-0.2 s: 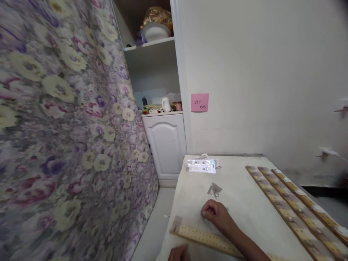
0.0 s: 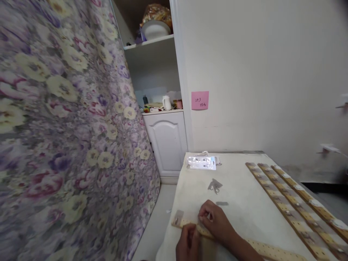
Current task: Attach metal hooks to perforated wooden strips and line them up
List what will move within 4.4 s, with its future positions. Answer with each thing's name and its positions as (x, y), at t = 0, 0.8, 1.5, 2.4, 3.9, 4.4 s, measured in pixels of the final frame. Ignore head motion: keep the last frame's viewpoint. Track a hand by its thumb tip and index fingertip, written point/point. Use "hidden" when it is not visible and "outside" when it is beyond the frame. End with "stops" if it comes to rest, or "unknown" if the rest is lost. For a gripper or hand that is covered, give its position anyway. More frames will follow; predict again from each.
metal hook with clear adhesive pad: (207, 217) (200, 230) (189, 223) stops
right hand: (204, 219)/(202, 220) (209, 229)/(206, 226) (193, 219)/(188, 217) (195, 220)/(191, 217) (195, 226)/(190, 217) (195, 226)/(190, 217)

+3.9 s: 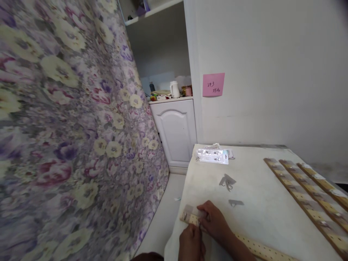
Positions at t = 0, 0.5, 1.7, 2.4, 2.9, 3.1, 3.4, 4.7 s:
metal hook with clear adhesive pad: (235, 203) (235, 203) (235, 203) (235, 203) (234, 198) (236, 205) (240, 223) (233, 244)
left hand: (199, 226)/(200, 238) (199, 227)/(200, 238) (197, 239)/(199, 226) (196, 236)/(197, 226) unknown
right hand: (205, 222)/(199, 211) (204, 221)/(199, 211) (205, 221)/(200, 211) (216, 211)/(212, 203) (243, 200)/(240, 200) (244, 206)/(244, 209) (243, 218)/(244, 222) (235, 238)/(237, 242)

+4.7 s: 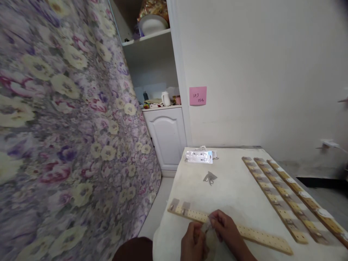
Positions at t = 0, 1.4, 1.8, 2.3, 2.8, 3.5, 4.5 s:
metal hook with clear adhesive pad: (207, 224) (199, 214) stops
left hand: (205, 229)/(204, 230) (199, 217)/(200, 226) (198, 218)/(201, 226) (197, 219)/(201, 226) (198, 217)/(200, 225) (198, 214)/(202, 226) (199, 217)/(203, 225)
right hand: (210, 219)/(212, 223) (203, 210)/(200, 208) (202, 209)/(199, 208) (202, 209)/(199, 208) (202, 209)/(199, 208) (201, 213)/(199, 208) (201, 215)/(199, 206)

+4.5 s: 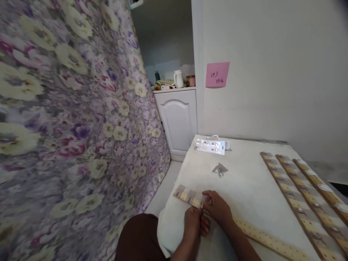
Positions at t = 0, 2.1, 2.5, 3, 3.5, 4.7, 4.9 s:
metal hook with clear adhesive pad: hidden (232, 205) (231, 214) (232, 222) (232, 225) (237, 232) (235, 226)
left hand: (203, 205)/(207, 213) (220, 220)/(218, 225) (231, 221)/(228, 217) (230, 221)/(224, 225) (227, 221)/(221, 226) (233, 230)/(231, 239) (234, 233)/(230, 239)
right hand: (206, 203)/(204, 194) (238, 210)/(238, 215) (235, 219)/(238, 223) (236, 230)/(234, 218) (244, 227)/(242, 224) (239, 225)/(242, 231) (237, 218)/(239, 222)

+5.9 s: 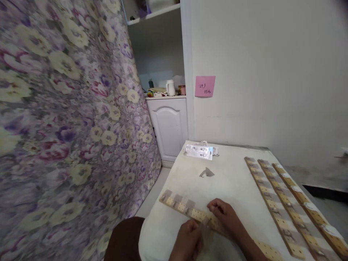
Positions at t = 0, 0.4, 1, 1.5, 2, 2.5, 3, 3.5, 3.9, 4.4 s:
metal hook with clear adhesive pad: (206, 225) (211, 229) (206, 216) (203, 219) (203, 216) stops
left hand: (200, 234)/(199, 235) (202, 226)/(200, 229) (203, 220)/(201, 232) (203, 221)/(200, 234) (202, 217)/(203, 228) (202, 217)/(201, 229) (202, 218)/(203, 228) stops
right hand: (212, 208)/(209, 210) (210, 225)/(211, 227) (210, 213)/(214, 218) (207, 215)/(208, 216) (207, 210)/(205, 211) stops

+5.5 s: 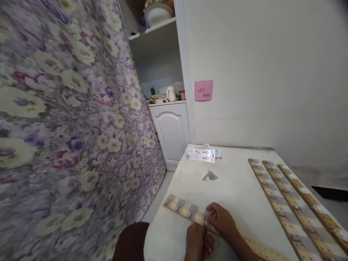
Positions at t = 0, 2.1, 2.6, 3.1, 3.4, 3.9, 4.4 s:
metal hook with clear adhesive pad: hidden (213, 175) (227, 194) (236, 212) (235, 221) (233, 234) (226, 230)
metal hook with clear adhesive pad: hidden (211, 171) (229, 182) (238, 197) stops
right hand: (209, 218)/(208, 212) (217, 177)/(216, 177) (232, 193)/(233, 196) (239, 210)/(241, 215) (240, 219)/(243, 223) (236, 227)/(239, 231) (229, 224)/(233, 229)

